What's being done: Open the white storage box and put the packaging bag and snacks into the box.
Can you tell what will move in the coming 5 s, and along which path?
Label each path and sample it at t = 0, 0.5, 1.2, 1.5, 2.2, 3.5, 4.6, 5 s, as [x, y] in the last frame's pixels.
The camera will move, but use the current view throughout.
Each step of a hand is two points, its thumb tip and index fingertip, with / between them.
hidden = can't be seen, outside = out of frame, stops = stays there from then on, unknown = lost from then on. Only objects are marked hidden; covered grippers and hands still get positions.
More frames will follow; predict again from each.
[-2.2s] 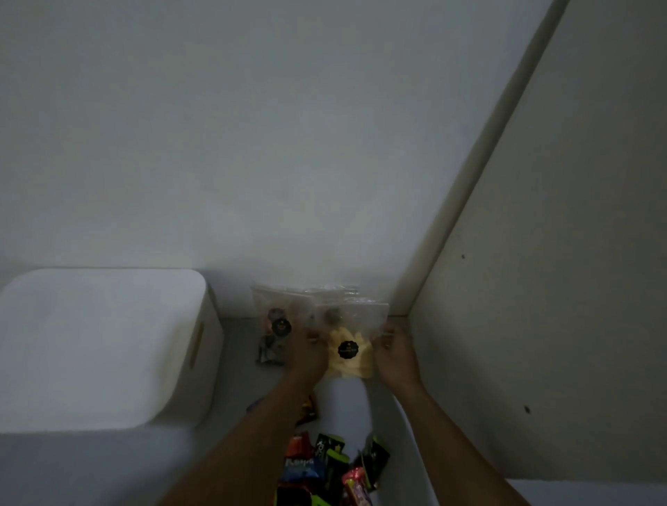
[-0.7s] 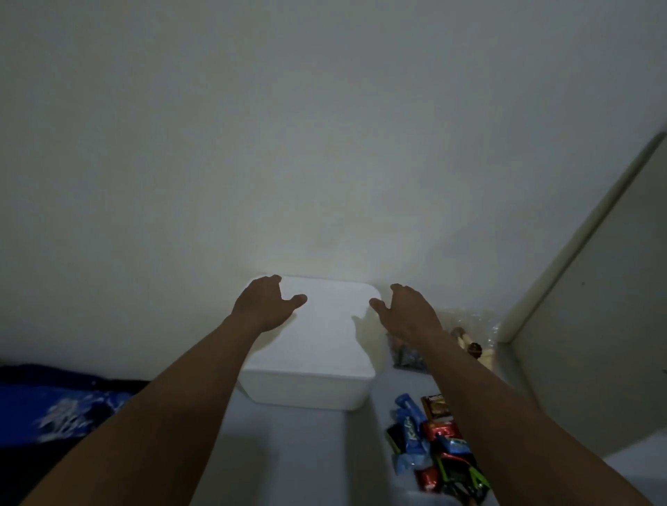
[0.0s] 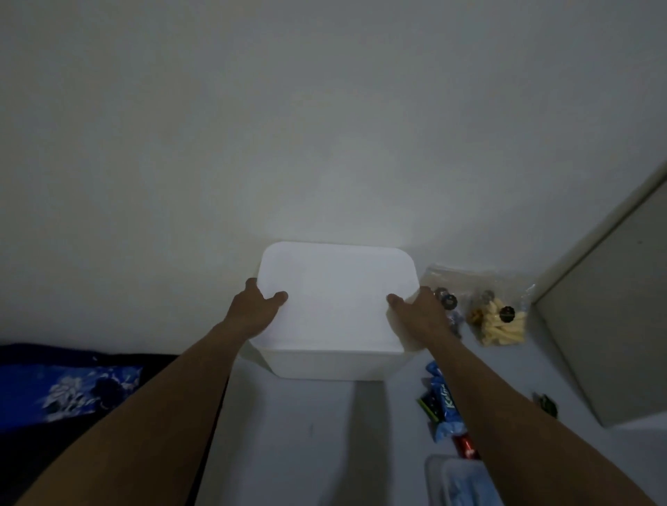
white storage box lid: [336, 296] [339, 291] [328, 289] [321, 345] [317, 470] [314, 470] [316, 448] [316, 448]
left hand: [285, 292]/[258, 283] [284, 289]/[255, 280] [261, 285]/[226, 256] [245, 376]/[228, 339] outside/[231, 476] outside/[282, 471] [518, 372]/[487, 335] [483, 308]/[463, 282]
right hand: [390, 294]/[415, 294] [390, 286]/[414, 282] [404, 297]/[431, 271] [415, 381]/[437, 330] outside/[418, 479] outside/[395, 489] [577, 375]/[580, 348] [538, 314]/[549, 290]

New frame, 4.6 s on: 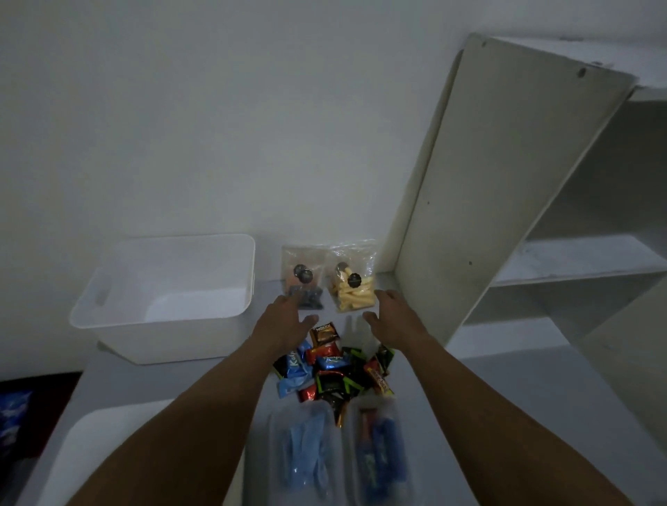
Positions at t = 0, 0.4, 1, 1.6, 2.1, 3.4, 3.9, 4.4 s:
clear bag of yellow sticks: [354, 282] [353, 279] [353, 287] [361, 287] [374, 277] [206, 248] [212, 274] [233, 266]
clear bag of dark snacks: [305, 282] [309, 279] [311, 287] [314, 284] [319, 281] [138, 245] [156, 280] [201, 293]
left hand: [317, 316]/[303, 292] [313, 272]/[300, 253] [300, 266]/[287, 257] [313, 258]/[307, 250] [313, 249]/[331, 241] [116, 198]/[134, 200] [138, 244]/[152, 245] [186, 258]/[198, 259]
right hand: [365, 311]/[377, 292] [362, 272]/[375, 252] [369, 270]/[373, 260] [377, 256]/[374, 240] [387, 252]/[372, 242] [213, 207]/[207, 205] [218, 239]/[215, 241] [240, 245]/[244, 230]

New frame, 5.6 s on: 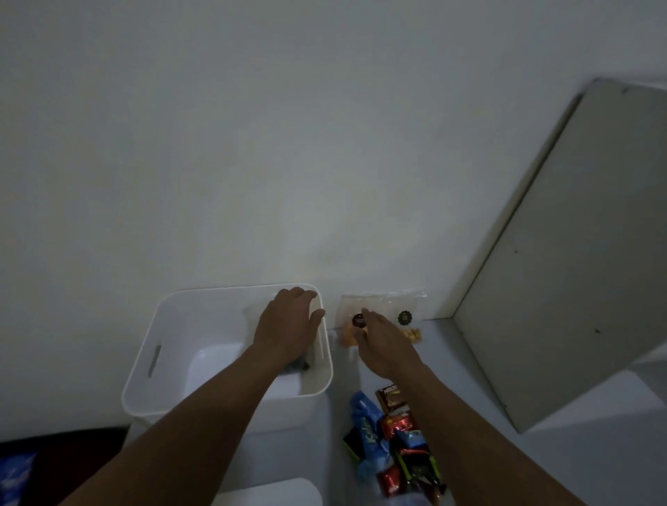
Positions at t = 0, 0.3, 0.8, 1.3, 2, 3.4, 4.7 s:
clear bag of orange snacks: [353, 324] [353, 324] [364, 323] [374, 329] [387, 321] [196, 329] [289, 379]
clear bag of small golden snacks: [406, 320] [406, 320] [410, 321] [414, 322] [434, 311] [271, 354] [301, 339]
left hand: [320, 306]/[315, 290] [382, 308]/[373, 294] [363, 314]/[342, 305] [373, 310]/[367, 313] [393, 282]/[394, 283] [188, 281]/[210, 280] [288, 344]/[295, 339]
right hand: [357, 326]/[365, 307] [413, 324]/[414, 305] [424, 306]/[431, 299] [427, 307]/[436, 315] [440, 282]/[433, 282] [292, 320]/[280, 320] [322, 332]/[324, 296]

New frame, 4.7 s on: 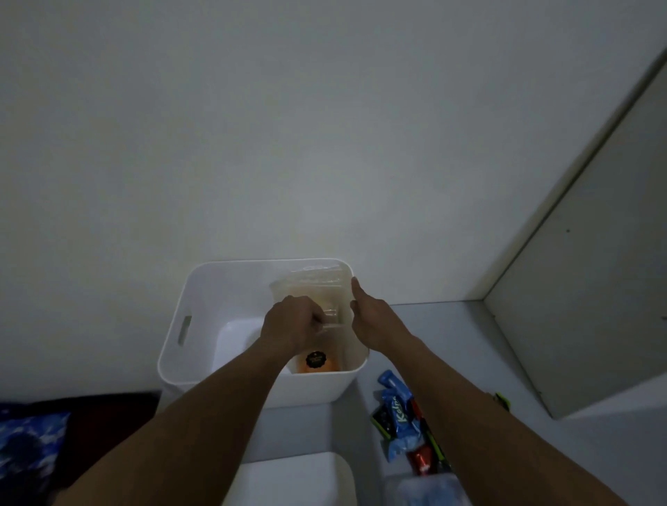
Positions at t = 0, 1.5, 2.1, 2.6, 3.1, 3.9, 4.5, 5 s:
clear tub of light blue packets: [427, 492] [427, 492] outside [453, 492] [514, 504] [520, 495] [433, 379] [287, 283]
clear tub of dark blue and red packets: hidden outside outside outside outside outside outside [316, 412]
left hand: [319, 320]/[325, 315] [448, 485]/[408, 434] outside outside outside outside/[536, 487] [468, 455]/[412, 369] [254, 309]/[232, 257]
right hand: [355, 309]/[356, 272] [492, 481]/[492, 472] outside outside outside/[592, 502] outside/[603, 483] [527, 433]/[513, 346] [323, 295]/[330, 244]

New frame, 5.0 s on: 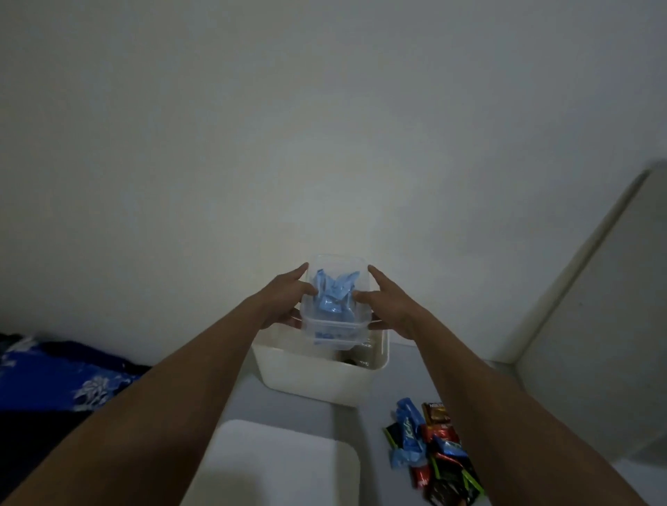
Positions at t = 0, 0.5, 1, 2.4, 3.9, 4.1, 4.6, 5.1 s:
clear tub of light blue packets: [336, 292] [299, 297] [298, 322] [311, 339] stops
clear tub of dark blue and red packets: [336, 336] [287, 321] [282, 338] hidden hidden hidden hidden hidden
handful of blue snack packets: [407, 433] [407, 433] [407, 433] [407, 433] [417, 439] [426, 416] [332, 314] [323, 312]
handful of blue, red and green snack packets: [449, 445] [449, 445] [449, 445] [449, 445] [460, 414] [462, 388] [371, 310] hidden
left hand: [314, 292]/[308, 264] [284, 302]/[285, 279] [282, 313]/[282, 299] [382, 334]/[373, 314] [423, 415]/[418, 416] [434, 384]/[425, 391] [336, 288]/[331, 297] [325, 285]/[321, 295]
right hand: [355, 293]/[366, 268] [310, 302]/[325, 282] [303, 330]/[321, 305] [406, 341]/[412, 330] [458, 419]/[465, 415] [456, 393]/[465, 392] [366, 310]/[374, 311] [351, 320]/[363, 320]

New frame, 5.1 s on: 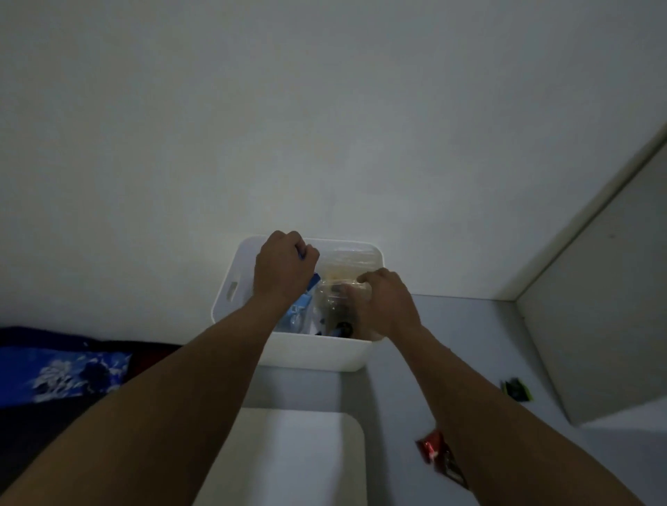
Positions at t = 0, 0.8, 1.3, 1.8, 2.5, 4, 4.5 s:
handful of blue snack packets: [308, 280] [360, 323] [360, 323] hidden hidden hidden hidden
handful of red and black snack packets: [442, 455] [442, 455] [442, 455] [452, 433] [442, 411] [349, 325] [349, 325]
handful of orange and black-green snack packets: [516, 390] [516, 390] [516, 390] [510, 410] [500, 406] [360, 323] [360, 323]
left hand: [307, 246]/[304, 259] [364, 307]/[351, 301] [473, 451]/[450, 398] [467, 460]/[457, 434] [462, 411]/[445, 410] [362, 277]/[342, 276] [431, 356]/[423, 341]
right hand: [346, 286]/[359, 281] [396, 310]/[406, 289] [484, 413]/[493, 382] [482, 416]/[489, 389] [482, 398]/[497, 396] [379, 297]/[385, 285] [451, 358]/[450, 342]

